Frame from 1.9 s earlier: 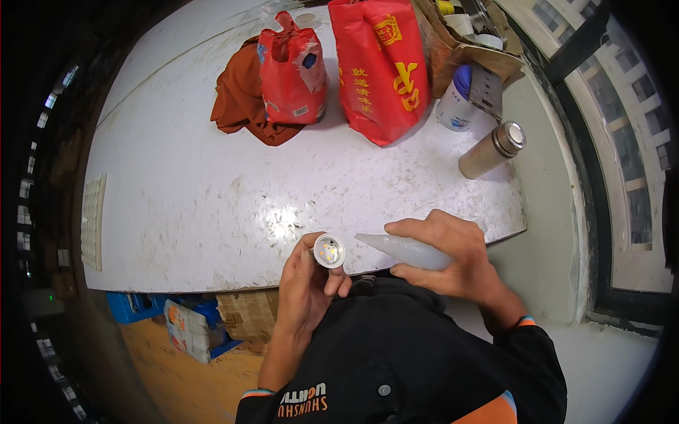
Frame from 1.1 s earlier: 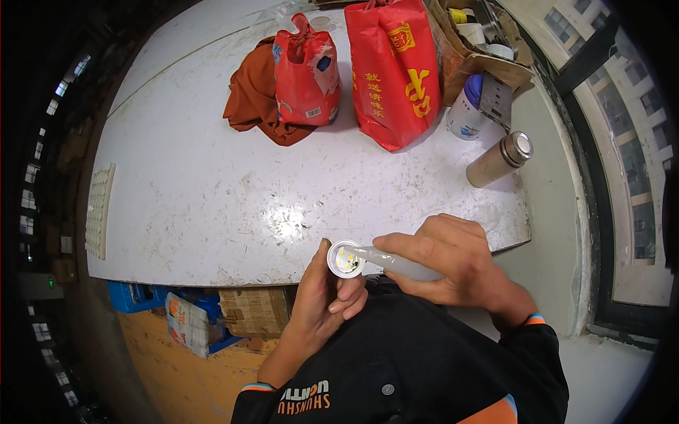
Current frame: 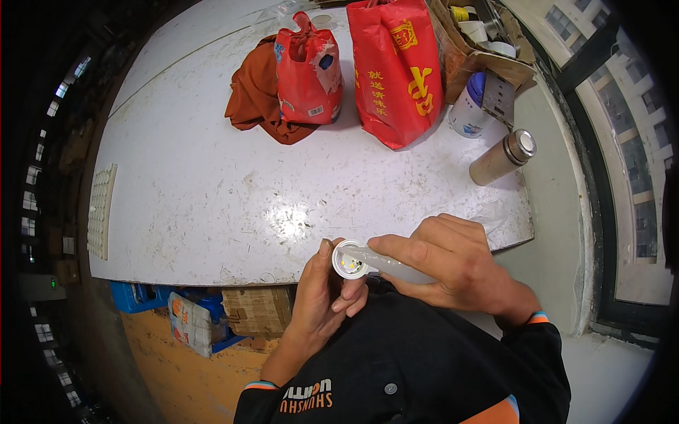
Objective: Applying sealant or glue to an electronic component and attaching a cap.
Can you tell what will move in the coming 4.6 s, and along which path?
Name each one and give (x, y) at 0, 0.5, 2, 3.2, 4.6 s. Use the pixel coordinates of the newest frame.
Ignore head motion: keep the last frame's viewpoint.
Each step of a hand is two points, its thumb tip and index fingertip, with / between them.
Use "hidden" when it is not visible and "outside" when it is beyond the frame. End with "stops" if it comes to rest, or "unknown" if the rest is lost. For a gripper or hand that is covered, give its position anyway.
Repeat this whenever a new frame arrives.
white LED bulb housing: (350, 260) (351, 264) (335, 268) (300, 249) (319, 262)
translucent sealant piping bag: (399, 267) (400, 272) (386, 275) (376, 241) (357, 263)
left hand: (315, 237)/(355, 261) (313, 241)/(354, 264) (297, 251)/(335, 258) (286, 255)/(303, 247) (289, 261)/(316, 246)
right hand: (398, 275)/(381, 244) (396, 276)/(381, 247) (386, 279)/(385, 258) (363, 251)/(353, 228) (347, 269)/(336, 245)

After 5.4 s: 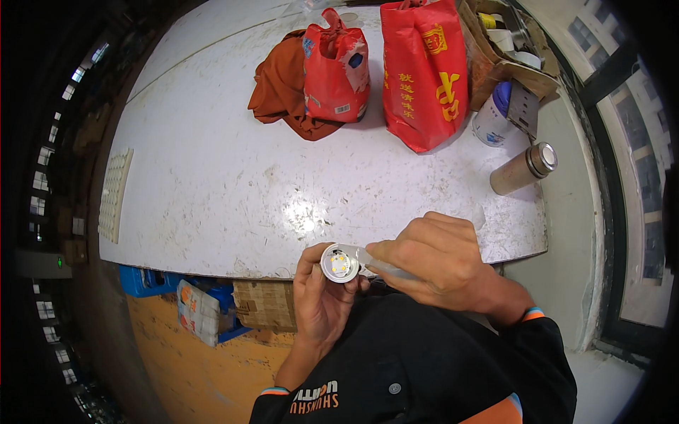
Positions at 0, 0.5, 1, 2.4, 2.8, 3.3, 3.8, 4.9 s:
white LED bulb housing: (339, 263) (340, 267) (333, 269) (326, 269) (328, 272) (325, 271) (328, 268) (327, 278)
translucent sealant piping bag: (390, 268) (391, 276) (385, 281) (371, 273) (367, 279) (368, 277) (372, 277) (381, 283)
left hand: (308, 266)/(328, 246) (324, 284)/(315, 253) (323, 282)/(313, 254) (305, 282)/(309, 260) (306, 284)/(311, 264) (306, 284)/(308, 261) (313, 289)/(307, 263) (325, 303)/(298, 292)
right hand: (383, 270)/(383, 250) (382, 275)/(389, 261) (379, 278)/(385, 267) (358, 273)/(351, 257) (351, 280)/(344, 264) (355, 277)/(353, 263) (363, 275)/(365, 265) (360, 285)/(368, 281)

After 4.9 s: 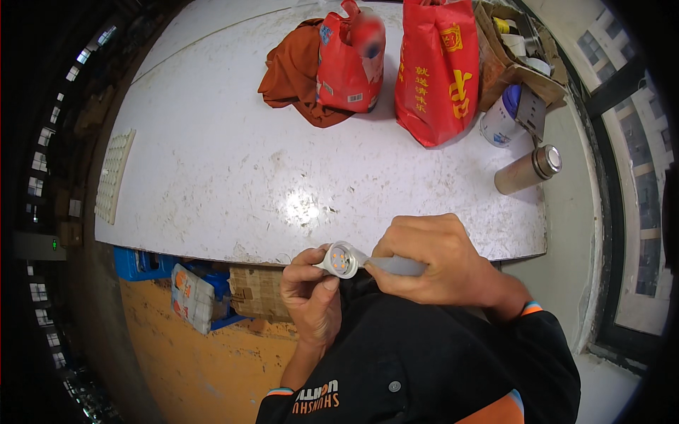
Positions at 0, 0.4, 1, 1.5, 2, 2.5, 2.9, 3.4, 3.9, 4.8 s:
white LED bulb housing: (341, 260) (323, 235) (331, 262) (336, 267) (338, 262) (341, 266) (342, 267) (341, 260) (330, 256) (248, 325)
translucent sealant piping bag: (399, 265) (412, 243) (400, 251) (370, 266) (364, 266) (367, 268) (372, 264) (376, 256) (372, 255) (307, 300)
left hand: (336, 286)/(309, 273) (313, 251)/(314, 231) (307, 250)/(339, 257) (313, 243)/(340, 268) (310, 238)/(341, 262) (313, 241)/(345, 263) (313, 243)/(344, 255) (309, 242)/(340, 254) (297, 249)/(328, 252) (261, 333)/(261, 301)
right hand: (377, 266)/(386, 262) (390, 251)/(387, 233) (379, 256)/(374, 238) (364, 270)/(351, 252) (362, 276)/(344, 255) (365, 272)/(351, 257) (369, 269)/(355, 252) (370, 256)/(362, 243) (362, 255)/(357, 244) (286, 262)/(285, 262)

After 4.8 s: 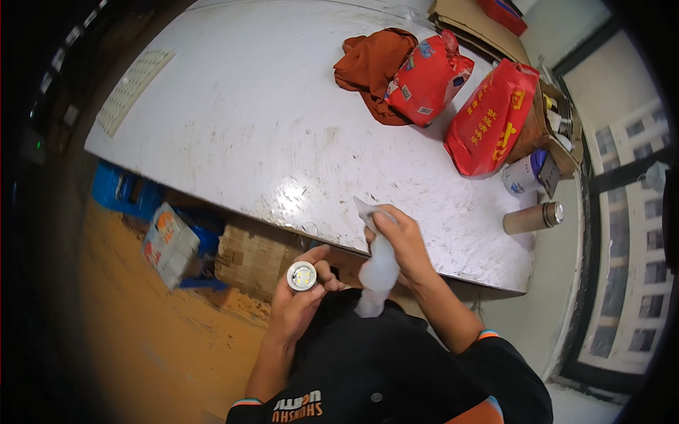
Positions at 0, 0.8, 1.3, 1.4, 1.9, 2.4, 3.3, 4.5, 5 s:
white LED bulb housing: (301, 276) (189, 371) (126, 366) (122, 356) (93, 299) (79, 264) (91, 200) (98, 172) (100, 208)
translucent sealant piping bag: (380, 260) (172, 335) (101, 333) (94, 325) (66, 263) (62, 231) (145, 193) hidden hidden
left hand: (320, 286)/(323, 251) (190, 363)/(184, 364) (125, 360)/(123, 359) (121, 351)/(119, 350) (94, 295)/(92, 294) (80, 262)/(80, 258) (95, 197)/(95, 196) (101, 168)/(101, 167) (102, 212)/(105, 209)
right hand: (375, 216)/(364, 217) (171, 332)/(168, 333) (101, 344)/(106, 340) (92, 333)/(98, 331) (63, 275)/(69, 263) (60, 242)/(64, 225) (141, 187)/(149, 189) (187, 162)/(186, 163) (141, 243)/(146, 241)

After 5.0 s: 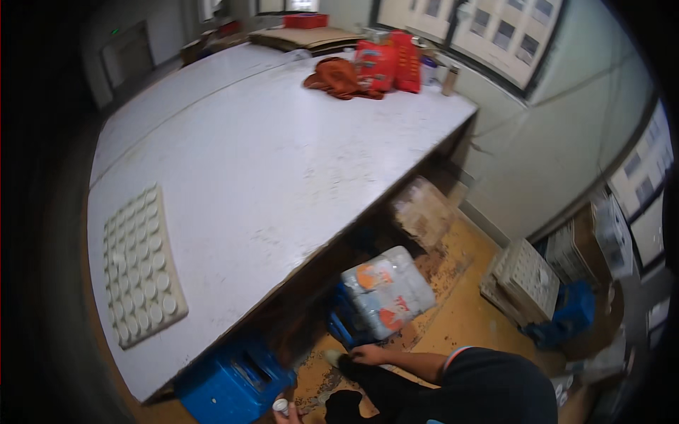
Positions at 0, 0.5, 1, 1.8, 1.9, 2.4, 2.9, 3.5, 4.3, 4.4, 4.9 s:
white LED bulb housing: (280, 407) (499, 251) (502, 184) (465, 123) (466, 122) (448, 118) (435, 114) (441, 86) (443, 83) stops
round frosted white cap: hidden hidden hidden (432, 140) (432, 140) (432, 140) (432, 140) (432, 140) (432, 140) (432, 140) (437, 115)
left hand: (290, 403)/(284, 399) (505, 255)/(491, 245) (508, 187)/(501, 183) (468, 122)/(466, 124) (467, 121)/(465, 122) (447, 114)/(441, 117) (435, 110)/(429, 111) (442, 84)/(433, 83) (445, 84)/(436, 80) stops
right hand: (354, 360)/(351, 356) (499, 332)/(496, 333) (501, 280)/(498, 279) (467, 143)/(467, 145) (460, 131)/(458, 130) (421, 131)/(413, 126) (414, 134)/(408, 132) (444, 82)/(440, 83) (450, 85)/(446, 80) (450, 86)/(445, 80) (447, 81)/(443, 84)

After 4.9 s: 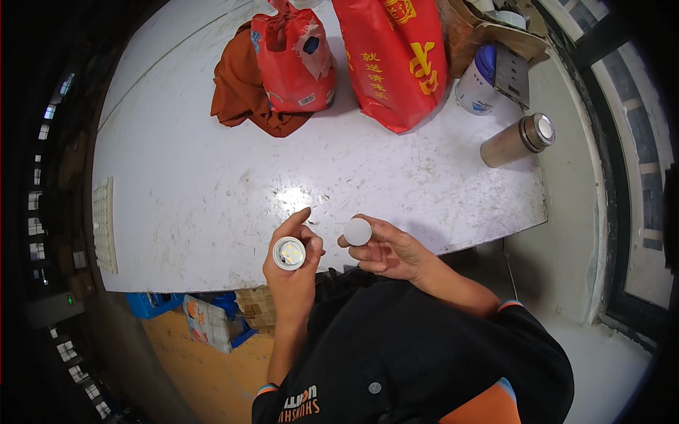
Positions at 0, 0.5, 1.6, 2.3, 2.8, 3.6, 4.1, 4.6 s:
white LED bulb housing: (289, 253) (302, 244) (312, 261) (296, 271) (267, 274) (305, 257) (315, 259) (284, 260)
round frosted white cap: (358, 231) (349, 243) (345, 248) (325, 259) (347, 229) (346, 242) (338, 244) (313, 251)
left hand: (321, 240)/(305, 213) (331, 236)/(318, 209) (331, 251)/(318, 216) (315, 261)/(295, 228) (292, 255)/(269, 229) (332, 248)/(319, 219) (329, 250)/(317, 220) (303, 251)/(284, 221)
right hand: (372, 221)/(351, 223) (364, 230)/(345, 234) (354, 214)/(346, 210) (333, 268)/(325, 251) (361, 216)/(345, 226) (359, 223)/(341, 232) (338, 244)/(333, 248) (338, 243)/(330, 244)

